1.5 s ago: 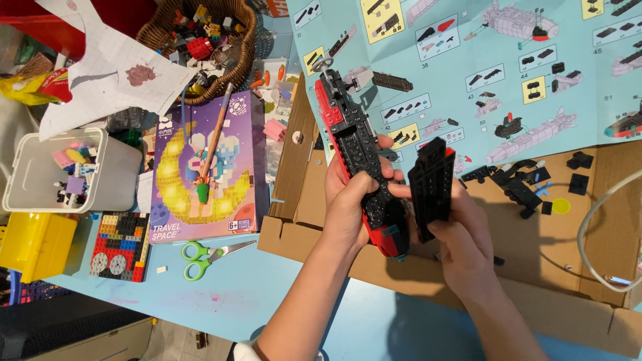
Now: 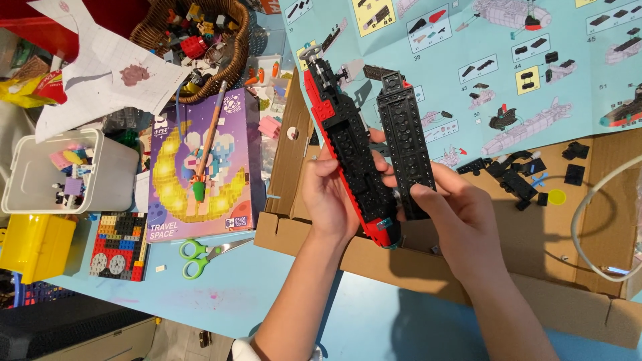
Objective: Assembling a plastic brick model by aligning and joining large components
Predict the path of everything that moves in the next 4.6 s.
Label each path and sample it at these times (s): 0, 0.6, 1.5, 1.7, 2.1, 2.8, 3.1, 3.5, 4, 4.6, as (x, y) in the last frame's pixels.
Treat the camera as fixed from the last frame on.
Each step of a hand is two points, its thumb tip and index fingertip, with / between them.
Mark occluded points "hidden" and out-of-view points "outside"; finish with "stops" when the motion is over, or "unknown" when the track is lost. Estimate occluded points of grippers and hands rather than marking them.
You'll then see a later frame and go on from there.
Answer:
long black and red brick side panel: (405, 146) (406, 149) (418, 150) (411, 156) (398, 165) (396, 150) (382, 145) stops
left hand: (338, 159)/(376, 138) (346, 159)/(376, 140) (350, 152)/(369, 129) (381, 160)/(370, 136) (390, 162)/(365, 138) (395, 163)/(357, 127) (388, 160)/(355, 136) (391, 161)/(362, 136) (381, 158)/(364, 139) (388, 160)/(351, 140)
right hand: (413, 185)/(394, 175) (423, 180)/(404, 171) (447, 175)/(413, 191) (443, 183)/(408, 184) (427, 186)/(405, 171) (419, 185)/(415, 163) (407, 184)/(403, 166) (421, 179)/(410, 162) (405, 188)/(409, 164) (407, 189)/(407, 183)

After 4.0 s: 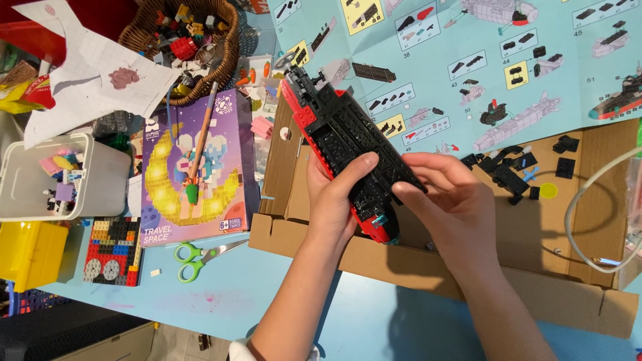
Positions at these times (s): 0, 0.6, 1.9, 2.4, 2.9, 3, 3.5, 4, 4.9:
red and black brick submarine hull: (337, 155) (332, 156) (360, 155) (363, 154) (339, 153) (342, 153) (343, 156) (322, 161) (330, 176)
long black and red brick side panel: (372, 145) (373, 147) (404, 148) (408, 149) (386, 145) (391, 147) (404, 138) (426, 184) (412, 177)
left hand: (373, 157)/(357, 138) (381, 158)/(344, 139) (404, 169)/(368, 137) (410, 169)/(372, 134) (385, 158)/(350, 130) (390, 160)/(351, 127) (370, 149)/(358, 128) (337, 164)/(309, 137) (399, 199)/(387, 158)
right hand: (398, 186)/(402, 162) (401, 187)/(400, 181) (420, 181)/(419, 167) (421, 179)/(423, 167) (408, 182)/(409, 171) (410, 179)/(413, 171) (435, 166)/(443, 155) (482, 177)/(463, 178) (435, 176)/(432, 165)

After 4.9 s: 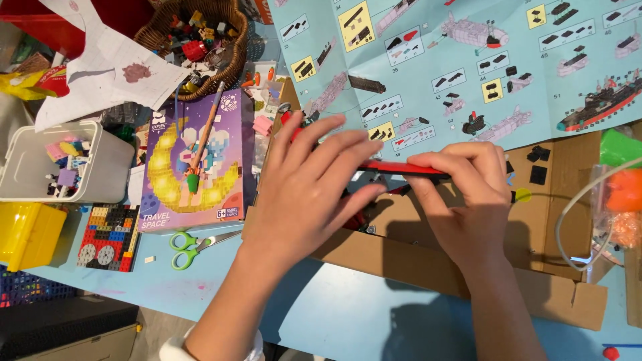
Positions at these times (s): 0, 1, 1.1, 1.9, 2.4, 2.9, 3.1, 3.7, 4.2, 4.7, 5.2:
long black and red brick side panel: (396, 168) (395, 170) (396, 174) (407, 193) (419, 199) (417, 183) (431, 164) (407, 156) (434, 148) (441, 156) (441, 190)
left hand: (383, 182)/(374, 146) (380, 174)/(378, 165) (382, 177)/(379, 168) (397, 194)/(409, 179) (411, 206)/(416, 191) (407, 187)/(416, 171) (409, 177)/(409, 151) (404, 162)/(413, 139) (431, 149)/(437, 137) (422, 152)/(438, 142) (445, 187)/(456, 168)
right hand: (416, 169)/(414, 158) (426, 174)/(430, 162) (425, 181)/(432, 170) (412, 199)/(407, 179) (423, 199)/(424, 188) (429, 191)/(420, 174) (477, 172)/(470, 154) (433, 163)/(435, 152) (441, 164)/(443, 156) (446, 165)/(462, 138) (467, 181)/(451, 176)

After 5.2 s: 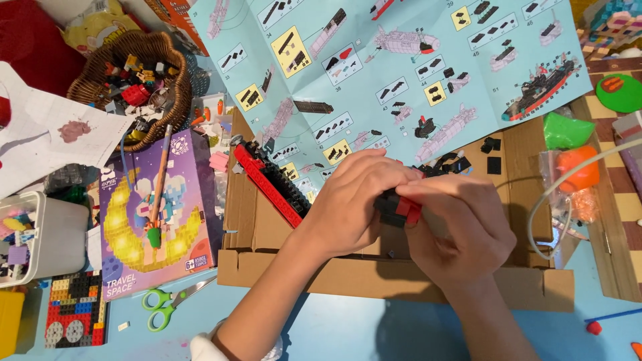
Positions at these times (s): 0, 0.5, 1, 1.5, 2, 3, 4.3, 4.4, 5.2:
red and black brick submarine hull: (281, 193) (281, 193) (281, 193) (281, 193) (281, 193) (281, 193) (281, 193) (289, 203) (236, 196)
long black and red brick side panel: (398, 208) (360, 141) (378, 151) (389, 159) (390, 155) (391, 168) (387, 178) (388, 161) (363, 158)
left hand: (402, 203)/(409, 182) (361, 148)/(357, 132) (385, 160)/(375, 139) (388, 165)/(382, 150) (391, 164)/(390, 145) (378, 169)/(387, 168) (315, 175)/(305, 170) (271, 185)/(252, 204) (244, 201)/(234, 202)
right hand: (420, 195)/(404, 193) (389, 171)/(388, 156) (388, 166)/(392, 152) (399, 170)/(398, 162) (400, 168)/(398, 159) (448, 160)/(416, 137) (417, 158)/(419, 150) (429, 153)/(432, 143) (379, 192)/(378, 156)

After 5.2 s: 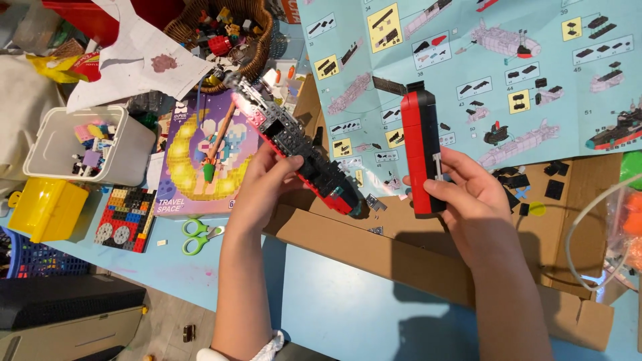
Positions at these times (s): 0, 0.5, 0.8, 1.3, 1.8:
red and black brick submarine hull: (296, 150) (379, 123) (450, 85) (449, 73) (449, 72)
long black and red brick side panel: (423, 148) (505, 136) (525, 135) (480, 101) (468, 105)
left hand: (299, 159)/(289, 158) (380, 126)/(383, 106) (442, 91)/(446, 63) (446, 91)/(435, 63) (444, 94)/(438, 59)
right hand: (431, 184)/(437, 152) (504, 167)/(486, 140) (525, 158)/(515, 138) (483, 122)/(475, 99) (469, 125)/(478, 87)

